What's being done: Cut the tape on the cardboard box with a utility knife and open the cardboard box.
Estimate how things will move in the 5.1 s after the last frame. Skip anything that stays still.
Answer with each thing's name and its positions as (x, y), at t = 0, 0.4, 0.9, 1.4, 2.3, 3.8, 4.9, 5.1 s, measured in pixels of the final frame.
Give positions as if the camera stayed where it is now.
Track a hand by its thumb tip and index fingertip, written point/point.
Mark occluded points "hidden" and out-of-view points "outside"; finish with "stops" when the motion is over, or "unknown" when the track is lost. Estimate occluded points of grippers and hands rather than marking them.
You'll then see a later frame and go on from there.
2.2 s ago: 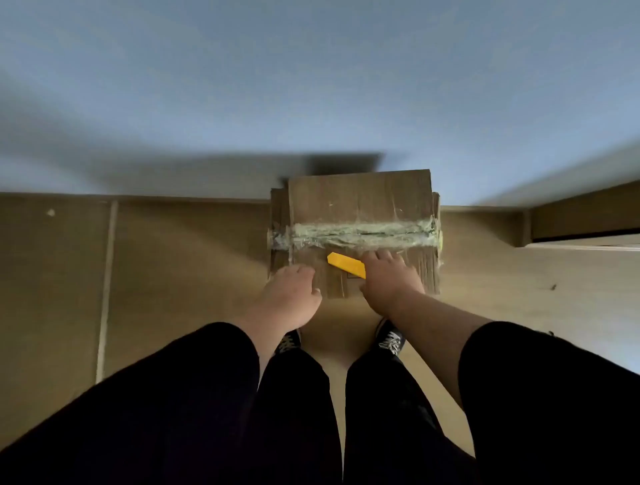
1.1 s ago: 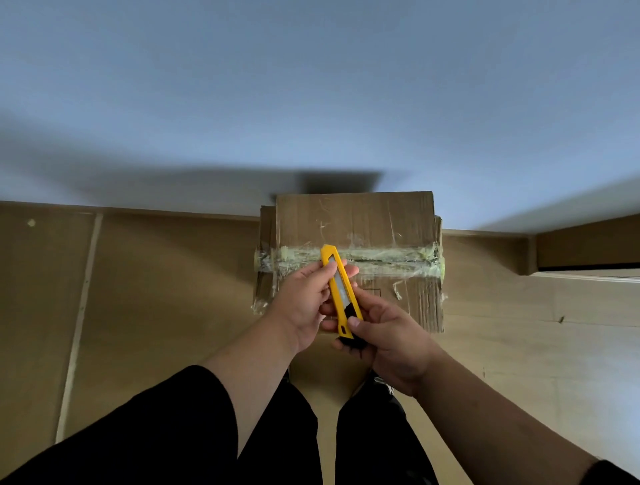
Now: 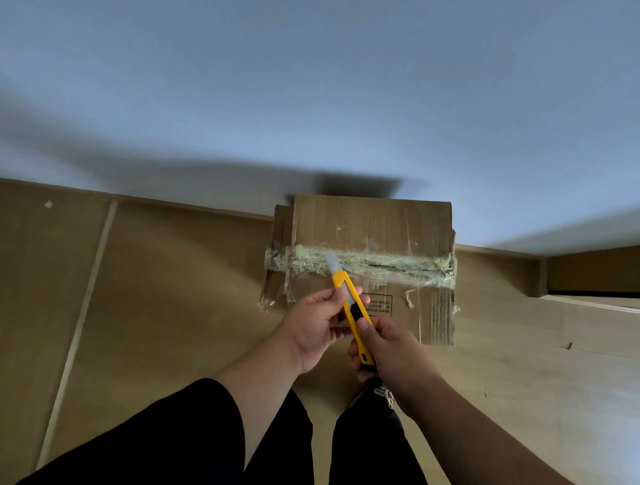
yellow utility knife: (354, 316) (338, 285) (327, 271) (325, 258) (309, 253) (291, 266) (283, 294) (279, 302)
left hand: (344, 291)/(364, 296) (299, 288)/(299, 297) (311, 308)/(282, 278) (309, 306)/(281, 264) (297, 298)/(285, 268) (307, 229)/(291, 235) (304, 226)/(284, 236) (302, 225)/(284, 235)
right hand: (360, 321)/(353, 334) (338, 304)/(339, 303) (324, 272)/(330, 271) (323, 254)/(327, 253) (301, 267)/(308, 266) (286, 300)/(304, 251) (277, 340)/(303, 283) (273, 346)/(300, 289)

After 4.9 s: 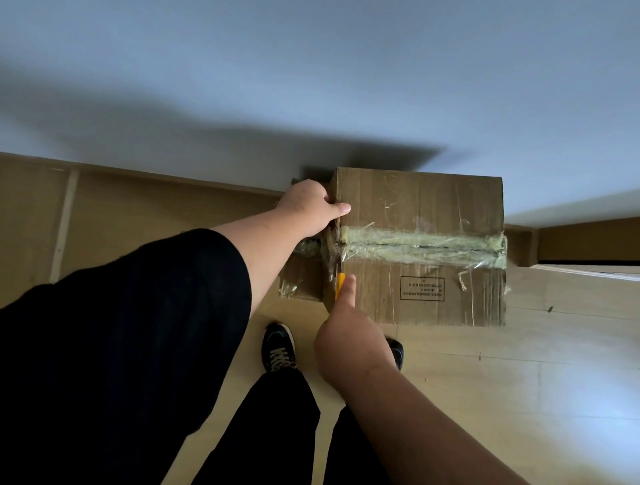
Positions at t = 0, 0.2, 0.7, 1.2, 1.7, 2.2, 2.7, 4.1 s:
yellow utility knife: (340, 283) (336, 292) (377, 274) (387, 254) (376, 245) (393, 245) (448, 249) (532, 261)
left hand: (350, 204)/(323, 215) (348, 203)/(323, 214) (312, 233)/(316, 227) (348, 276)/(317, 224) (354, 270)/(342, 208) (356, 269)/(347, 207) (356, 271)/(349, 207) (439, 292)/(426, 217)
right hand: (341, 334)/(360, 270) (336, 341)/(358, 277) (393, 294)/(379, 251) (410, 254)/(376, 229) (410, 245)/(365, 223) (430, 248)/(389, 227) (477, 253)/(438, 231) (545, 255)/(529, 257)

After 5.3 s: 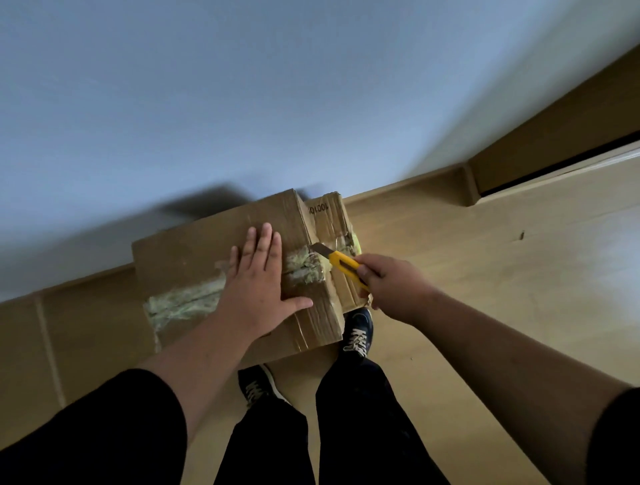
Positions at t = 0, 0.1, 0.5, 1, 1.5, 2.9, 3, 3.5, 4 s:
yellow utility knife: (348, 267) (348, 268) (354, 262) (346, 271) (346, 283) (356, 288) (332, 281) (264, 298) (251, 324)
left hand: (316, 296)/(273, 229) (314, 296)/(272, 230) (314, 296)/(271, 231) (312, 296)/(272, 232) (313, 295)/(274, 234) (253, 282)/(246, 243) (242, 286)/(232, 246) (188, 321)/(185, 308) (201, 339)/(188, 301)
right hand: (360, 264)/(349, 271) (358, 263)/(349, 271) (365, 257)/(351, 258) (356, 267)/(345, 272) (355, 288)/(348, 280) (345, 301)/(355, 312) (325, 296)/(339, 308) (268, 304)/(268, 285) (264, 319)/(250, 279)

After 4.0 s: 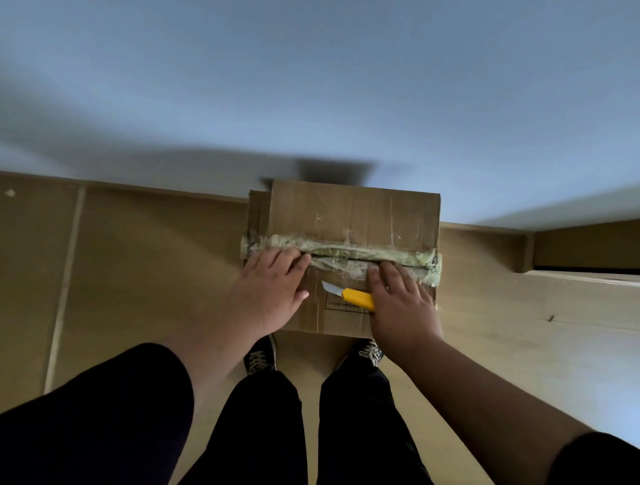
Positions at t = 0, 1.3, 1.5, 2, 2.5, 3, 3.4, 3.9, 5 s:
yellow utility knife: (362, 299) (420, 219) (418, 226) (400, 268) (400, 271) (426, 277) (439, 315) (401, 337) (371, 316)
taped cardboard box: (352, 259) (353, 243) (353, 245) (352, 262) (353, 268) (355, 267) (355, 283) (350, 303) (349, 296)
left hand: (307, 293)/(303, 254) (302, 199)/(306, 154) (298, 210)/(304, 167) (309, 250)/(299, 243) (313, 282)/(314, 255) (313, 287)/(311, 270) (320, 353)/(298, 353) (319, 396)/(314, 354) (338, 326)/(350, 303)
right hand: (378, 300)/(374, 258) (426, 225)/(428, 178) (425, 232)/(426, 185) (411, 271)/(401, 263) (404, 273)/(398, 262) (420, 284)/(419, 275) (427, 331)/(437, 337) (397, 345)/(413, 346) (377, 325)/(368, 312)

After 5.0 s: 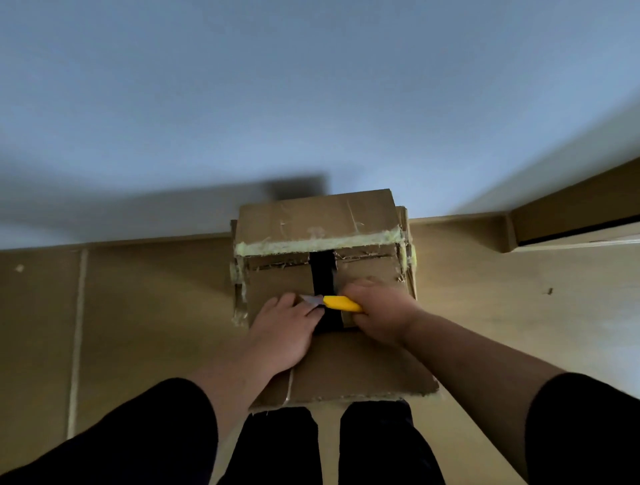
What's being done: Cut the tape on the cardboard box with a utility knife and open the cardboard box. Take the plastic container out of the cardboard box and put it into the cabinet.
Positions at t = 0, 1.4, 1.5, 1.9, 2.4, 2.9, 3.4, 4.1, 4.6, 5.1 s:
yellow utility knife: (344, 304) (445, 274) (447, 270) (475, 261) (343, 281) (352, 278) (350, 273) (369, 266) (386, 297) (407, 307)
taped cardboard box: (325, 292) (319, 281) stops
clear plastic container: hidden (304, 280) (304, 280) (304, 280) (304, 280) (304, 278) (310, 276) (315, 284) (308, 319) (301, 328)
left hand: (317, 320)/(326, 298) (208, 324)/(200, 294) (217, 316)/(207, 286) (248, 318)/(232, 280) (289, 292)/(286, 276) (290, 281)/(287, 278) (296, 278)/(288, 274) (286, 289)/(279, 270) (249, 310)/(252, 307) (233, 317)/(237, 314)
right hand: (351, 311)/(341, 301) (423, 282)/(418, 259) (425, 277)/(423, 255) (450, 264)/(448, 252) (344, 294)/(346, 298) (336, 283)/(337, 283) (338, 277)/(338, 275) (365, 287)/(365, 286) (363, 310)/(369, 325) (371, 317)/(377, 339)

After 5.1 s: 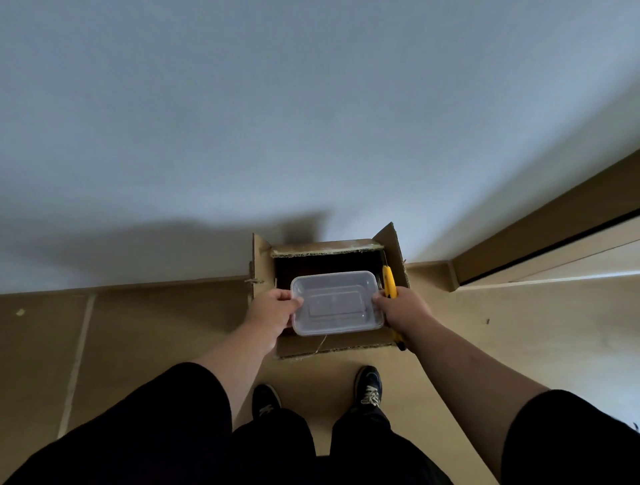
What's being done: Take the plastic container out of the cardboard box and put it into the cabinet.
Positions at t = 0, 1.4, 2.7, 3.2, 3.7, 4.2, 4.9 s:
yellow utility knife: (391, 287) (325, 262) outside outside outside outside hidden
clear plastic container: (337, 302) (278, 289) outside outside outside outside outside
left hand: (298, 298)/(299, 298) (237, 302)/(236, 297) outside outside outside outside outside
right hand: (374, 293)/(376, 306) (314, 273)/(314, 278) outside outside outside outside unknown

